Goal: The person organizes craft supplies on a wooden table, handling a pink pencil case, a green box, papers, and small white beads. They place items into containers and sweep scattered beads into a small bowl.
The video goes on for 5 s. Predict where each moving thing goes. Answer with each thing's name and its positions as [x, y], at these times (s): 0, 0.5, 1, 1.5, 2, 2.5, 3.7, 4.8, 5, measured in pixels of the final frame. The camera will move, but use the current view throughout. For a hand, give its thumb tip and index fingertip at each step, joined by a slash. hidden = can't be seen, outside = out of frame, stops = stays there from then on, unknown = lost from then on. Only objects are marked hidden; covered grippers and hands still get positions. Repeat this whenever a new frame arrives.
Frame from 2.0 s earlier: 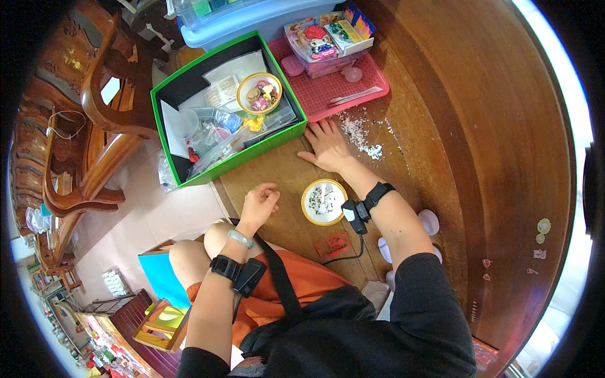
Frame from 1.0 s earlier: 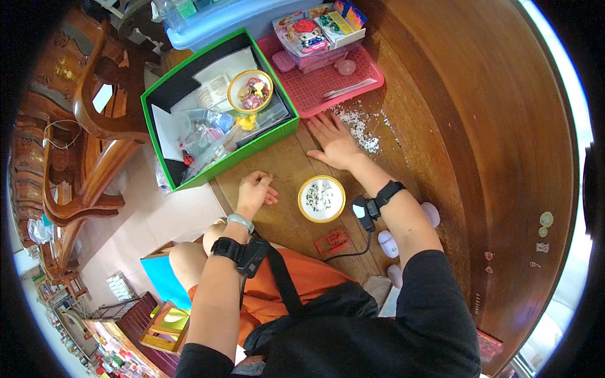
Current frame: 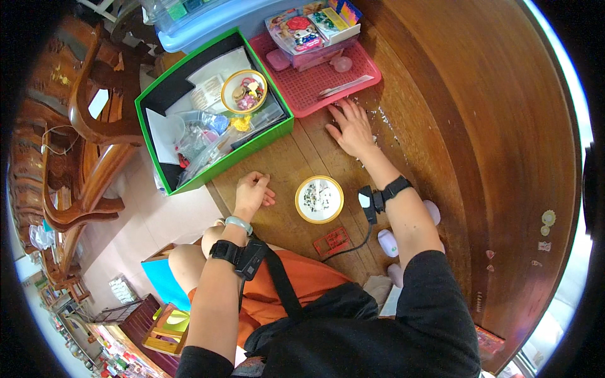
right hand: [330, 127]/[337, 107] [350, 164]/[368, 126] [341, 136]/[359, 107] [343, 135]/[354, 135] [343, 138]/[353, 145] [312, 194]/[316, 192] [322, 158]/[325, 154] [341, 131]/[366, 110] [337, 128]/[352, 114]

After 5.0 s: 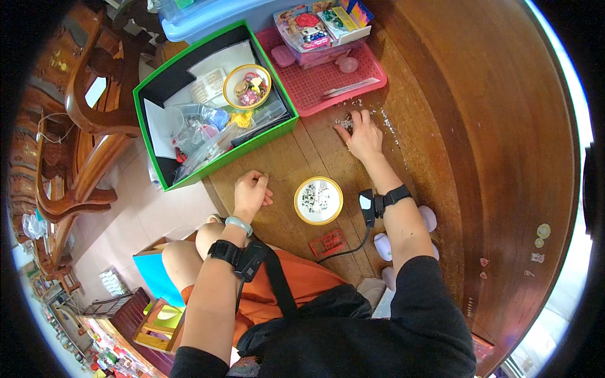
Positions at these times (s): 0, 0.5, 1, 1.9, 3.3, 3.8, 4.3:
small white beads: [354, 124] [359, 121] [365, 136] [365, 136] [367, 126] [367, 133] [367, 133]
right hand: [338, 128]/[354, 116] [344, 131]/[357, 133] [318, 171]/[333, 177] [295, 213]/[314, 201] [372, 134]/[377, 134] [312, 201]/[314, 196] [315, 202]/[317, 198]

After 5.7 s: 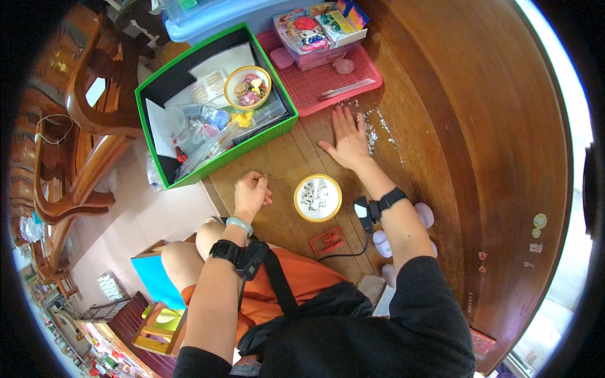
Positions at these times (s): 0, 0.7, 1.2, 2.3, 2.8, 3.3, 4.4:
small white beads: [370, 130] [368, 129] hidden [379, 124] [382, 123] [384, 124] [385, 126]
right hand: [321, 142]/[337, 112] [314, 130]/[321, 107] [330, 123]/[348, 103] [327, 131]/[349, 105] [330, 117]/[346, 99] [333, 114]/[353, 93] [338, 122]/[357, 100]

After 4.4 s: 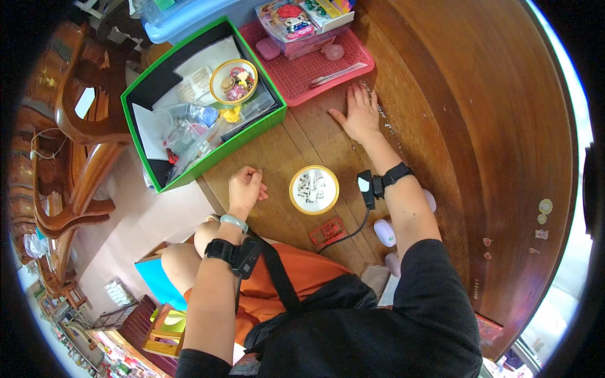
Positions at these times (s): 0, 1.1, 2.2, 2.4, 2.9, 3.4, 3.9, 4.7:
small white beads: [380, 111] [360, 130] [360, 130] [360, 130] [359, 126] [359, 126] [359, 111] [374, 104]
right hand: [330, 109]/[349, 85] [334, 99]/[350, 79] [332, 93]/[360, 79] [333, 92]/[362, 82] [338, 97]/[367, 87] [331, 93]/[360, 77] [345, 112]/[373, 93] [342, 133]/[351, 106]

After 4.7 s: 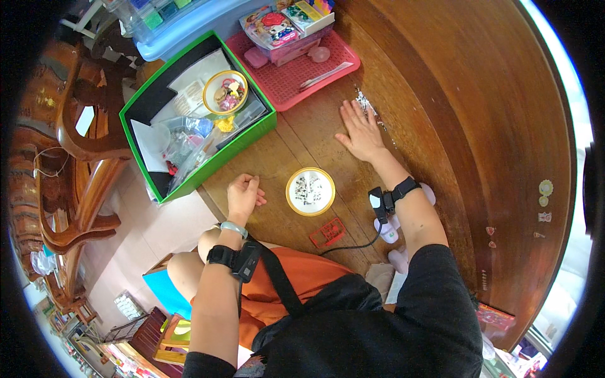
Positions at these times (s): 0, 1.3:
small white beads: [365, 104] [356, 120]
right hand: [336, 135]/[342, 107] [348, 124]/[355, 102]

